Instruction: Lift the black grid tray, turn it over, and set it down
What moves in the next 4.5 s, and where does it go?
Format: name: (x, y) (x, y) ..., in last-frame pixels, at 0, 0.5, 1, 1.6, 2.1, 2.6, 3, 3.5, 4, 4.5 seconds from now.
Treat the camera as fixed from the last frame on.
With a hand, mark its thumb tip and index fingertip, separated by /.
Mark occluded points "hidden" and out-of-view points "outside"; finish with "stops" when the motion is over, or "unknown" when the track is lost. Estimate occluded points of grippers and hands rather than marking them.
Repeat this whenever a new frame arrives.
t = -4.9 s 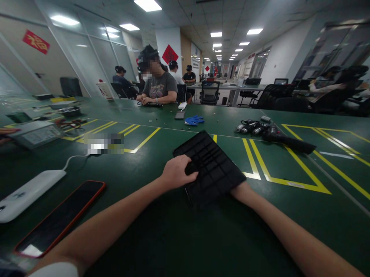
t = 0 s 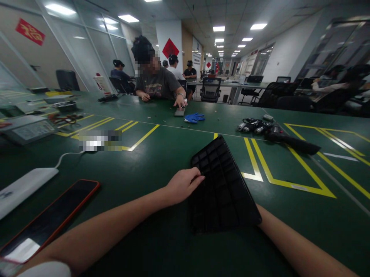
black grid tray: (221, 187) (217, 181) (213, 176) (167, 152) (167, 153) (167, 153) (167, 153) (168, 152) (172, 149) (220, 177)
small black clamp mount: hidden hidden hidden (236, 167) (243, 170) (243, 170) (238, 165) (238, 167) (228, 170) hidden
left hand: (203, 177)/(199, 182) (204, 183)/(203, 171) (199, 177)/(195, 167) (173, 154)/(175, 150) (205, 196)/(214, 181) outside/(242, 253) (199, 189)/(197, 189) (171, 151)/(165, 151) (177, 151)/(166, 154) (207, 177)/(205, 171)

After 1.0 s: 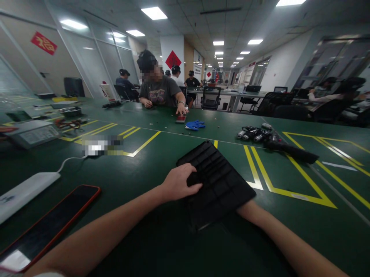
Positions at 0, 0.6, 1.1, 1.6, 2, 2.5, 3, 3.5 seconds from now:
black grid tray: (214, 183) (169, 158) (169, 159) (169, 159) (169, 159) (170, 158) (173, 156) (221, 184)
small black clamp mount: hidden (237, 175) (244, 178) (244, 178) (238, 173) (238, 174) (229, 177) hidden
left hand: (200, 184)/(196, 174) (175, 160)/(176, 156) (206, 203)/(215, 188) outside/(243, 264) (200, 196)/(198, 196) (173, 158)/(167, 158) (179, 158)/(168, 160) (208, 184)/(206, 179)
right hand: (227, 188)/(219, 178) (232, 183)/(233, 167) (208, 230)/(203, 200) unknown

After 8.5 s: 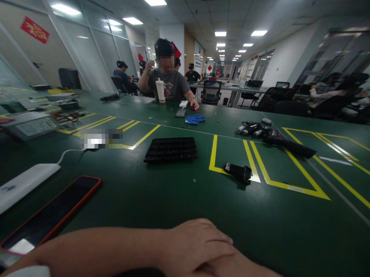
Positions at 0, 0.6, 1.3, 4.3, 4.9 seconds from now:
black grid tray: (171, 150) (171, 150) (172, 148) (224, 186) (224, 186)
left hand: outside/(244, 263) (194, 179)/(192, 180) (181, 151)/(170, 153) (204, 173)/(202, 177) (208, 189)/(207, 170)
right hand: (195, 269)/(182, 257) (233, 173)/(232, 163) (234, 173)/(232, 163) unknown

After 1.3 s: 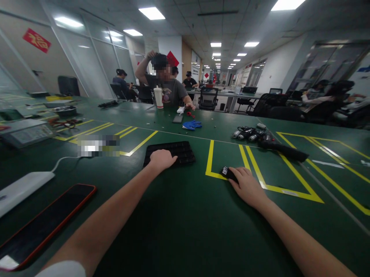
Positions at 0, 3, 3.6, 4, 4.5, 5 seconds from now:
black grid tray: (169, 154) (219, 191) (219, 192) (206, 173) (168, 160) (167, 159)
small black clamp mount: (230, 174) hidden hidden hidden (238, 174) (239, 174)
left hand: (179, 157)/(168, 159) (200, 179)/(198, 182) (205, 195)/(204, 176) (192, 178)/(188, 168) (170, 156)/(164, 156) (198, 194)/(210, 185)

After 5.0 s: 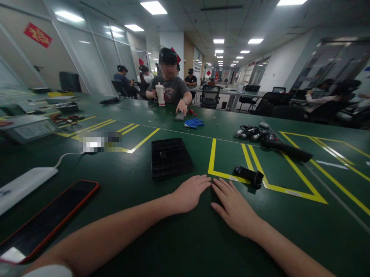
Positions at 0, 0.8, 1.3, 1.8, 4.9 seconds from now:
black grid tray: (171, 158) (171, 158) (171, 158) (166, 158) (218, 188)
left hand: (201, 191)/(213, 183) (195, 190)/(205, 185) (174, 154)/(174, 151) (164, 158)/(168, 151) (204, 178)/(201, 181)
right hand: (213, 204)/(210, 185) (244, 188)/(238, 174) (244, 178)/(243, 168) (244, 177)/(242, 168) unknown

